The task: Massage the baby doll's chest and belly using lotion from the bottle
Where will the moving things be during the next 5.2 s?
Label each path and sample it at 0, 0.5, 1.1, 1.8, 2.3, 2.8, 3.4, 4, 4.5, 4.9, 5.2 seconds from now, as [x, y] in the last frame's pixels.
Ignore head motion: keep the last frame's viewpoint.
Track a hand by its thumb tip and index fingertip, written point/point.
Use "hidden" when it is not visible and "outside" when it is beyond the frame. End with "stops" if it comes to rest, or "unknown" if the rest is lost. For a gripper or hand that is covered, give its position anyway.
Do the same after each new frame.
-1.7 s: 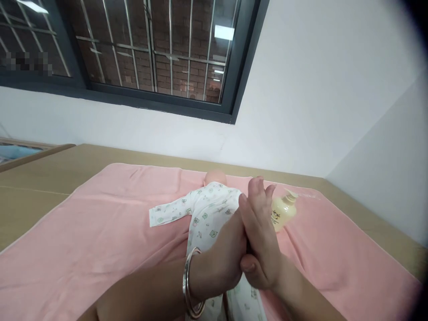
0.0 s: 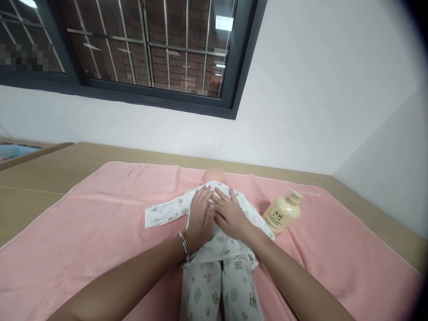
left hand: [211, 207]/[214, 191] [212, 207]/[215, 191] [211, 208]/[212, 195] [217, 211]/[218, 201] [216, 209]/[218, 201] [216, 208]/[217, 195] [217, 212]/[220, 199] [216, 210]/[215, 193] [217, 211]/[216, 194] [217, 210]/[215, 194] [215, 214]/[221, 207]
right hand: [214, 211]/[203, 201] [212, 216]/[201, 206] [224, 210]/[219, 201] [224, 210]/[222, 196] [223, 207]/[220, 193] [222, 205]/[219, 191] [222, 207]/[220, 195] [221, 205]/[221, 192] [221, 205]/[222, 190] [220, 206]/[221, 193] [222, 213]/[218, 200]

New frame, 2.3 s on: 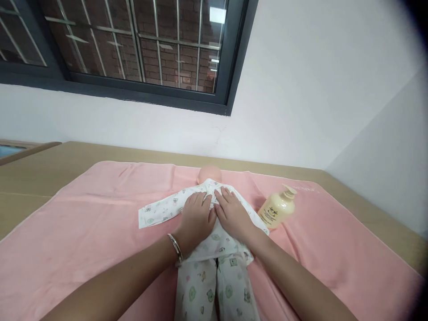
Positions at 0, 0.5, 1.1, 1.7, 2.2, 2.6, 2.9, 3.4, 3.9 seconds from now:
left hand: [212, 208]/[213, 200] [211, 207]/[213, 194] [212, 211]/[215, 198] [212, 209]/[211, 192] [212, 210]/[211, 193] [212, 209]/[211, 193] [211, 213]/[216, 205] [210, 207]/[212, 195] [211, 206]/[208, 189]

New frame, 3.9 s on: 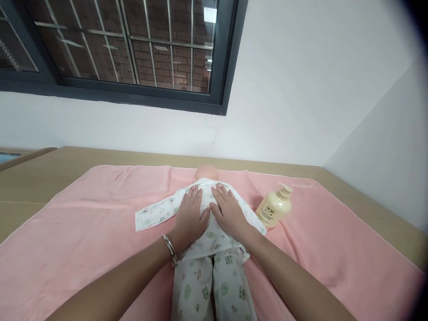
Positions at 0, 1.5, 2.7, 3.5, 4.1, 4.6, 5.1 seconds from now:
baby doll in white patterned pajamas: [211, 239] [210, 241] [209, 242] [209, 250] stops
left hand: [206, 207]/[203, 190] [205, 210]/[204, 194] [203, 215]/[206, 195] [204, 241]/[212, 220] [196, 258]/[200, 266] [199, 262]/[202, 270] [209, 264]/[201, 274]
right hand: [212, 202]/[212, 188] [211, 207]/[211, 193] [211, 213]/[204, 194] [218, 250]/[211, 225] [224, 258]/[213, 259] [222, 261]/[216, 266] [218, 257]/[225, 272]

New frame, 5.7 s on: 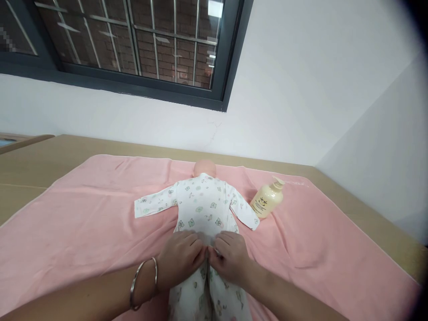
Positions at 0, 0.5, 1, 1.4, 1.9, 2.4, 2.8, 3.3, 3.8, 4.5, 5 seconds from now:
left hand: [204, 247]/[196, 258] [205, 248]/[196, 259] [204, 249]/[195, 260] [203, 243]/[191, 253] [203, 235]/[198, 234] [203, 235]/[193, 236] [199, 236]/[195, 249] [238, 197]/[240, 209] [254, 160]/[263, 171] [208, 162]/[222, 165] [214, 173]/[244, 187]
right hand: [213, 246]/[221, 258] [211, 253]/[221, 263] [211, 250]/[220, 260] [211, 247]/[218, 255] [210, 235]/[217, 234] [208, 230]/[214, 236] [214, 228]/[205, 237] [254, 210]/[237, 203] [285, 187]/[280, 193] [280, 186]/[278, 192] [188, 254]/[207, 205]

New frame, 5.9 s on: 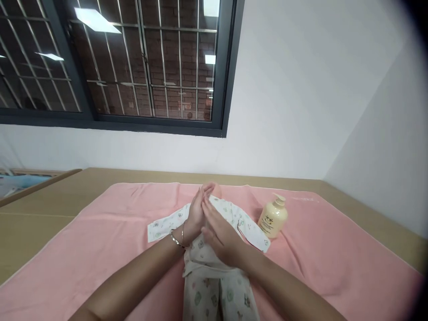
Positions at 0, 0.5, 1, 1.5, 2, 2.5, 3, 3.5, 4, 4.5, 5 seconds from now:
left hand: [201, 188]/[211, 186] [230, 241]/[227, 214] [224, 250]/[227, 227] [207, 217]/[206, 203] [205, 218]/[201, 202] [208, 218]/[202, 203] [209, 208]/[214, 203] [213, 215]/[208, 202] [213, 214]/[207, 203] [214, 215]/[208, 201] [211, 209]/[206, 199]
right hand: [200, 228]/[202, 200] [214, 216]/[211, 202] [207, 265]/[199, 241] [210, 222]/[201, 215] [210, 219]/[205, 208] [211, 214]/[207, 203] [216, 215]/[210, 206] [218, 217]/[218, 204] [220, 212]/[223, 202] [221, 207]/[224, 198] [222, 204]/[224, 198]

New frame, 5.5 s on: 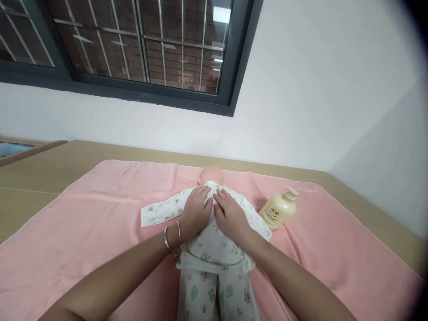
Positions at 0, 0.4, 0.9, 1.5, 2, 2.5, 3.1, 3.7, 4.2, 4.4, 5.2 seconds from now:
left hand: [210, 199]/[213, 190] [210, 200]/[209, 187] [210, 198]/[210, 187] [211, 198]/[210, 186] [210, 198]/[215, 194] [212, 200]/[214, 200] [211, 199]/[214, 201] [209, 195]/[211, 187] stops
right hand: [216, 205]/[212, 194] [218, 199]/[220, 186] [218, 198]/[220, 186] [218, 197]/[221, 185] [218, 205]/[213, 196] [214, 208]/[211, 194] [217, 207]/[209, 196] [222, 194]/[219, 186] stops

